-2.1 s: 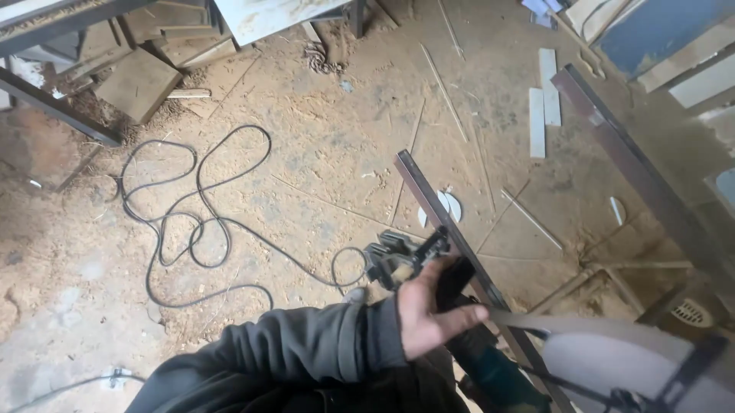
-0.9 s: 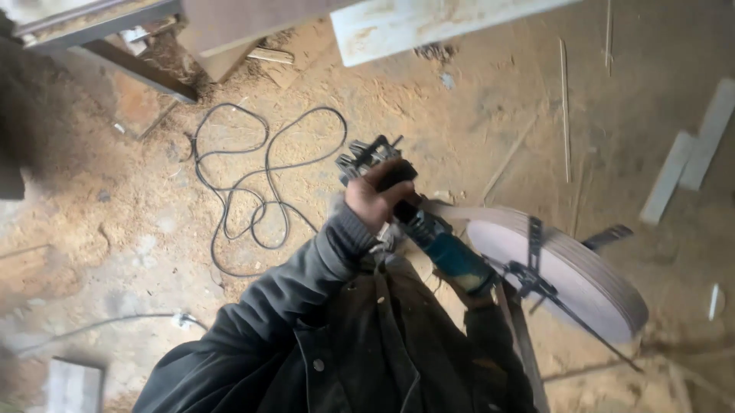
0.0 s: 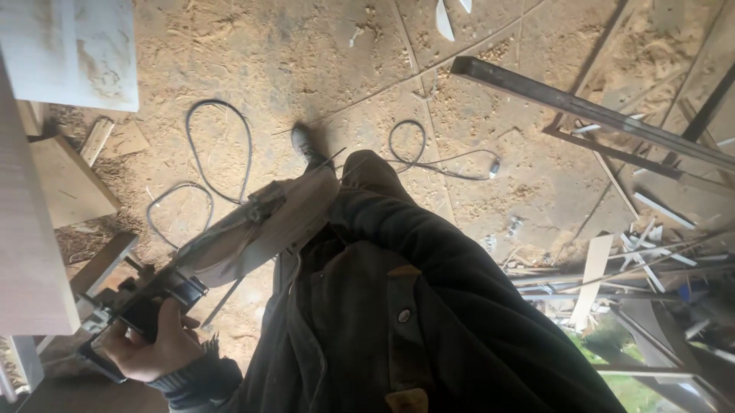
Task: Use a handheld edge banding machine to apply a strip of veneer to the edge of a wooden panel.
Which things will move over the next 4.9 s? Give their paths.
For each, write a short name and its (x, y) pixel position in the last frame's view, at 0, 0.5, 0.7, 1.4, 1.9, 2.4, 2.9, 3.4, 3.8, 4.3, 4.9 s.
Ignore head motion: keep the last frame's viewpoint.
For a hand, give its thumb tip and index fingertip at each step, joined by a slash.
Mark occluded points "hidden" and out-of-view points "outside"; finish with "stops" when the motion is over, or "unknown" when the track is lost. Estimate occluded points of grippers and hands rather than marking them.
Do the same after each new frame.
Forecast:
teal handheld edge banding machine with tape reel: (212, 262) (259, 241) (276, 218) (308, 183) (307, 118) (285, 112) (276, 128) (251, 113) (249, 77) outside outside
left hand: (171, 301)/(136, 310) (201, 280)/(174, 294) (239, 251)/(212, 266) (280, 197)/(249, 211) (304, 110)/(268, 107) (293, 116)/(235, 90) (321, 133)/(251, 105) (382, 160)/(358, 142) (310, 95)/(280, 70) (285, 100)/(260, 70) outside
right hand: (302, 232)/(294, 214) (343, 199)/(334, 185) (390, 147)/(369, 134) outside (286, 82)/(263, 111) (297, 92)/(277, 82) (286, 105)/(268, 114) (253, 46)/(213, 3) outside outside outside

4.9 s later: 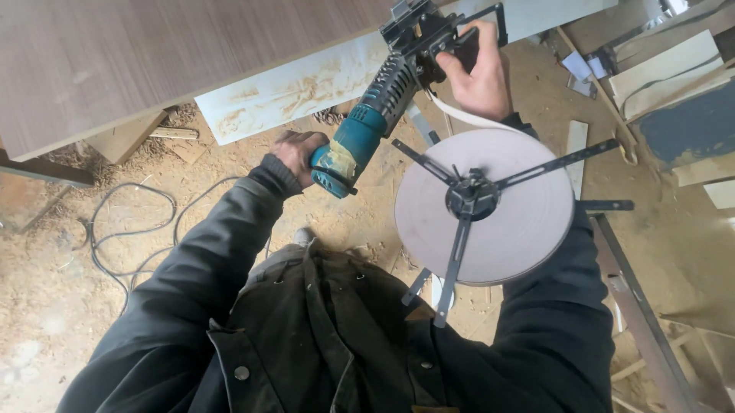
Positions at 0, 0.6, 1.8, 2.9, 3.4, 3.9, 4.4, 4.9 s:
teal handheld edge banding machine with tape reel: (384, 98) (425, 119) (447, 134) (540, 66) (558, 49) (577, 33) (602, 16) (605, 13)
left hand: (326, 168)/(326, 146) (347, 210)/(358, 190) (370, 193)/(377, 179) (475, 123)/(482, 101) (485, 104)/(494, 90) (506, 79)/(524, 60) (533, 62)/(563, 31) (545, 64)/(572, 30)
right hand: (439, 58)/(463, 35) (513, 58)/(539, 40) (438, 181)/(422, 157) (538, 89)/(522, 86) (558, 71)/(534, 72) (571, 56)/(549, 60) (597, 43)/(574, 48) (606, 38)/(582, 45)

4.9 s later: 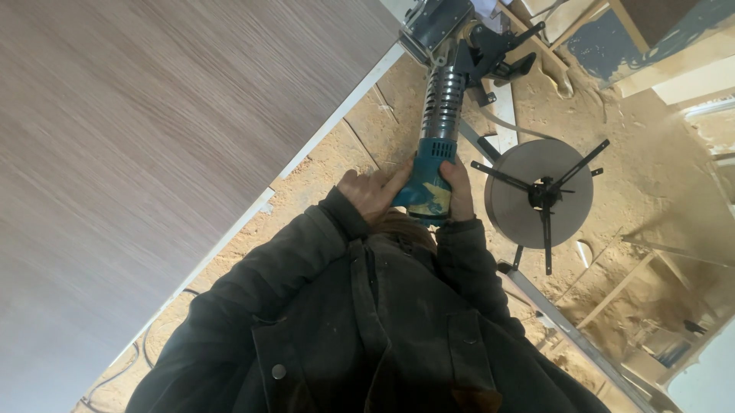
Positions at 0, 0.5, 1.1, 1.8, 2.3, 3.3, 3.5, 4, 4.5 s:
teal handheld edge banding machine with tape reel: (441, 117) (431, 103) (427, 100) (421, 97) (418, 99) (410, 103) stops
left hand: (395, 197)/(408, 159) (392, 187)/(402, 149) (397, 183)/(402, 148) (393, 181)/(400, 147) (393, 186)/(396, 149) (396, 207)/(386, 150) (393, 203)/(383, 150) stops
right hand: (449, 161)/(432, 145) (442, 148)/(426, 136) (440, 142)/(423, 131) (436, 140)/(418, 128) (431, 143)/(414, 132) (421, 146)/(407, 134) (418, 146)/(405, 133) (417, 147)/(404, 136) (414, 147)/(398, 138)

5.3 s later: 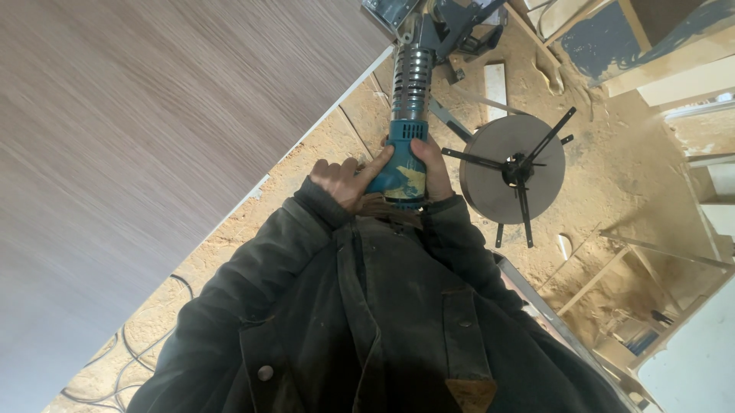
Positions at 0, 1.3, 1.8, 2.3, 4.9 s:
teal handheld edge banding machine with tape reel: (410, 98) (407, 105) (403, 127) (400, 127) (379, 127)
left hand: (376, 181)/(390, 148) (360, 187)/(386, 153) (367, 208)/(378, 160) (356, 222)/(363, 160) unknown
right hand: (415, 140)/(396, 129) (528, 16)/(503, 36) (511, 12)/(471, 26) (512, 11)/(462, 27) (447, 33)/(436, 52)

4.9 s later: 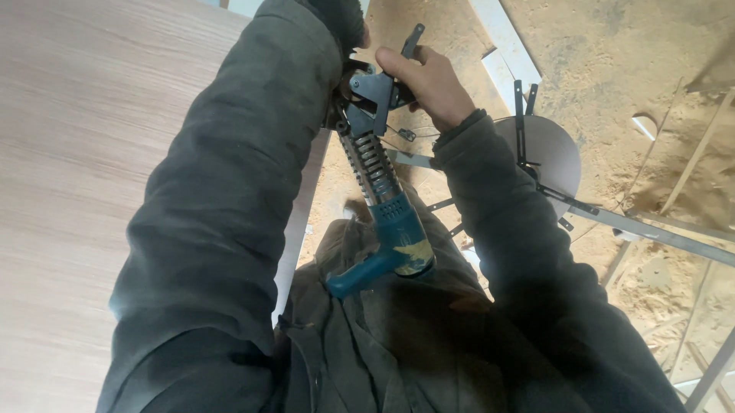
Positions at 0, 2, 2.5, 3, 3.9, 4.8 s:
teal handheld edge banding machine with tape reel: (374, 174) (369, 185) (368, 184) (370, 189) (394, 188) (391, 186)
right hand: (391, 59)/(394, 65) (387, 74)/(396, 67) (391, 75)/(399, 71) (390, 71)/(394, 65) (448, 43)/(421, 75) (430, 30)/(419, 68)

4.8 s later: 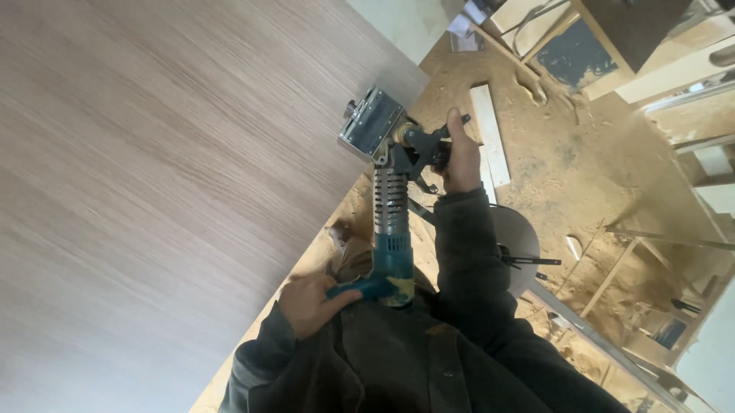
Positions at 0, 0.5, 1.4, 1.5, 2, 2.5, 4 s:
teal handheld edge banding machine with tape reel: (390, 210) (393, 213) (385, 223) (385, 224) (384, 228) (380, 231) (373, 240)
left hand: (357, 295)/(333, 296) (357, 302)/(337, 305) (352, 306)/(329, 316) (351, 306)/(329, 316) (350, 308)/(329, 317) (348, 314)/(326, 325) (342, 330)/(319, 330)
right hand: (458, 110)/(439, 132) (457, 120)/(438, 145) (448, 126)/(428, 150) (447, 127)/(428, 149) (447, 129)/(427, 150) (442, 134)/(424, 159) (435, 144)/(413, 169)

